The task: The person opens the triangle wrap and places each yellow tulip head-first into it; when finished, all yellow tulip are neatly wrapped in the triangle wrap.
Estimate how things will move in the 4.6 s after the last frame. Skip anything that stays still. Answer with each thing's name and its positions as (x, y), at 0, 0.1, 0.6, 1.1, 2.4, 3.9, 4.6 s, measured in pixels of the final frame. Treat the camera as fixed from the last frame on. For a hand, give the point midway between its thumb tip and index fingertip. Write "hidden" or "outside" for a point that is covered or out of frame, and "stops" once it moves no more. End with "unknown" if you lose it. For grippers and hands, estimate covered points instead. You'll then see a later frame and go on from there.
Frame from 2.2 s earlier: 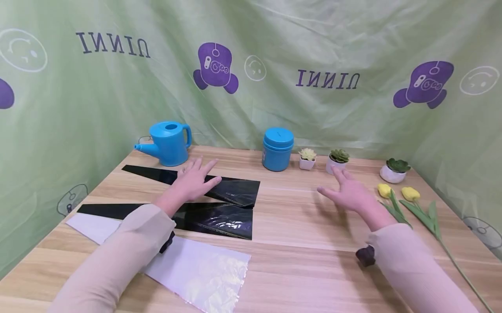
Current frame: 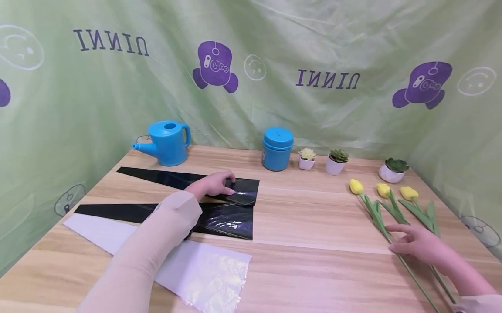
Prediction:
yellow tulip: (382, 227) (382, 227) (384, 227) (391, 203) (341, 174) (294, 179) (289, 191)
right hand: (391, 238) (391, 239) (395, 239) (389, 212) (326, 177) (278, 184) (274, 179)

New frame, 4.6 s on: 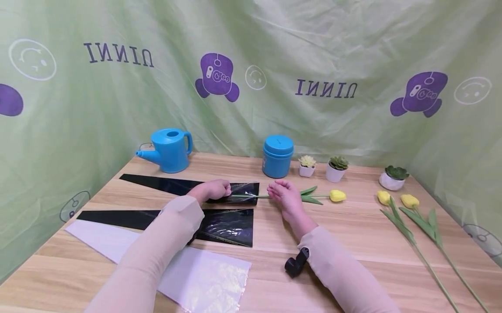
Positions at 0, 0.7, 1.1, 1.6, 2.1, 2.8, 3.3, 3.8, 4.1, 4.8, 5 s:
yellow tulip: (289, 197) (290, 197) (290, 197) (290, 197) (289, 196) (282, 194) (279, 192) (265, 192) (260, 192) stops
right hand: (273, 185) (292, 188) (298, 195) (296, 198) (295, 196) (286, 193) (281, 192) (267, 191) (263, 191) (267, 191) (274, 194)

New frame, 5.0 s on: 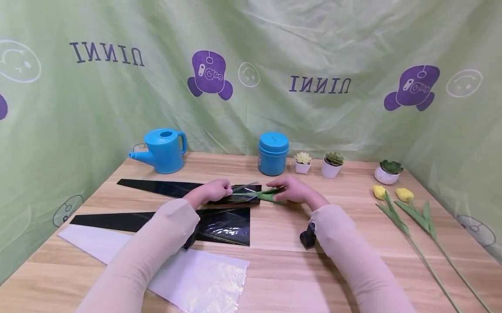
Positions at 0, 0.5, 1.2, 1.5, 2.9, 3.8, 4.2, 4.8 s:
yellow tulip: (256, 194) (255, 194) (244, 194) (240, 194) (239, 196) (235, 195) stops
right hand: (270, 193) (279, 193) (266, 195) (261, 196) (270, 197) (258, 195) (268, 196) (266, 191)

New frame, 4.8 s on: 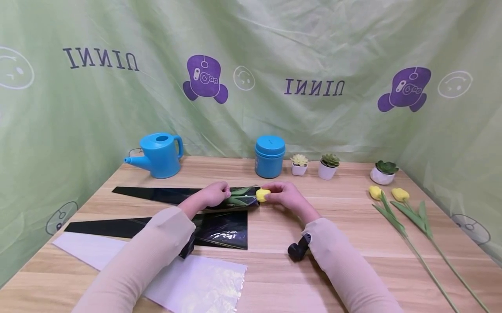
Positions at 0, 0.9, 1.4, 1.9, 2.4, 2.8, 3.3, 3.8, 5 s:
yellow tulip: (232, 197) (233, 195) (230, 195) (232, 194) (204, 194) stops
black triangle wrap: (198, 229) (198, 229) (198, 229) (198, 229) (198, 229) (198, 229) (198, 229) (172, 231) (170, 232)
left hand: (228, 195) (232, 194) (228, 192) (228, 192) (229, 195) (229, 198) (220, 215) (207, 229) (204, 227)
right hand: (263, 193) (246, 192) (241, 191) (244, 193) (265, 189) (320, 196) (391, 216) (412, 238) (407, 241)

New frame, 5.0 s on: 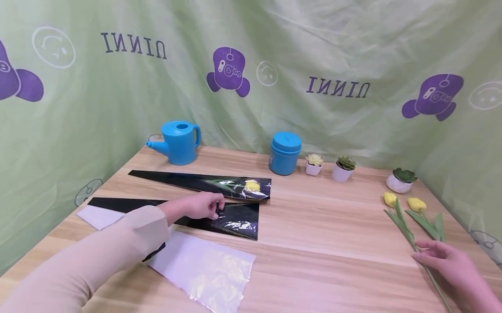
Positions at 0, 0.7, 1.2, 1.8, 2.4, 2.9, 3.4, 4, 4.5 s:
yellow tulip: (409, 237) (409, 236) (408, 234) (398, 210) (366, 204) (350, 202) (327, 202) (309, 207) (285, 216)
right hand: (418, 250) (418, 248) (417, 245) (400, 219) (364, 208) (343, 203) (319, 204) (299, 210) (286, 217)

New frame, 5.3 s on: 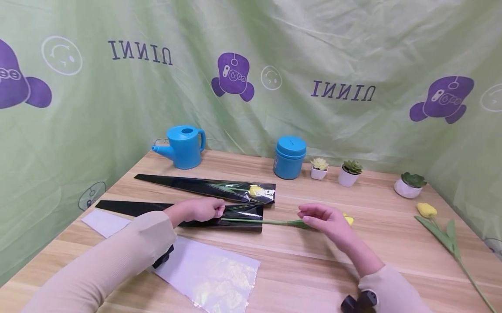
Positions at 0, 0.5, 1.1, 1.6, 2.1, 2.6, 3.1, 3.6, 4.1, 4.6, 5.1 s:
yellow tulip: (292, 223) (291, 223) (290, 223) (291, 222) (289, 220) (280, 222) (269, 220) (257, 219) (248, 219) (246, 225) (244, 225)
black triangle wrap: (195, 215) (194, 215) (193, 215) (195, 214) (195, 214) (198, 212) (201, 213) (204, 213) stops
left hand: (219, 217) (219, 217) (220, 217) (220, 215) (220, 216) (221, 212) (226, 214) stops
right hand: (302, 216) (317, 219) (314, 226) (314, 224) (313, 223) (303, 225) (289, 223) (278, 220) (268, 219) (282, 222) (285, 231)

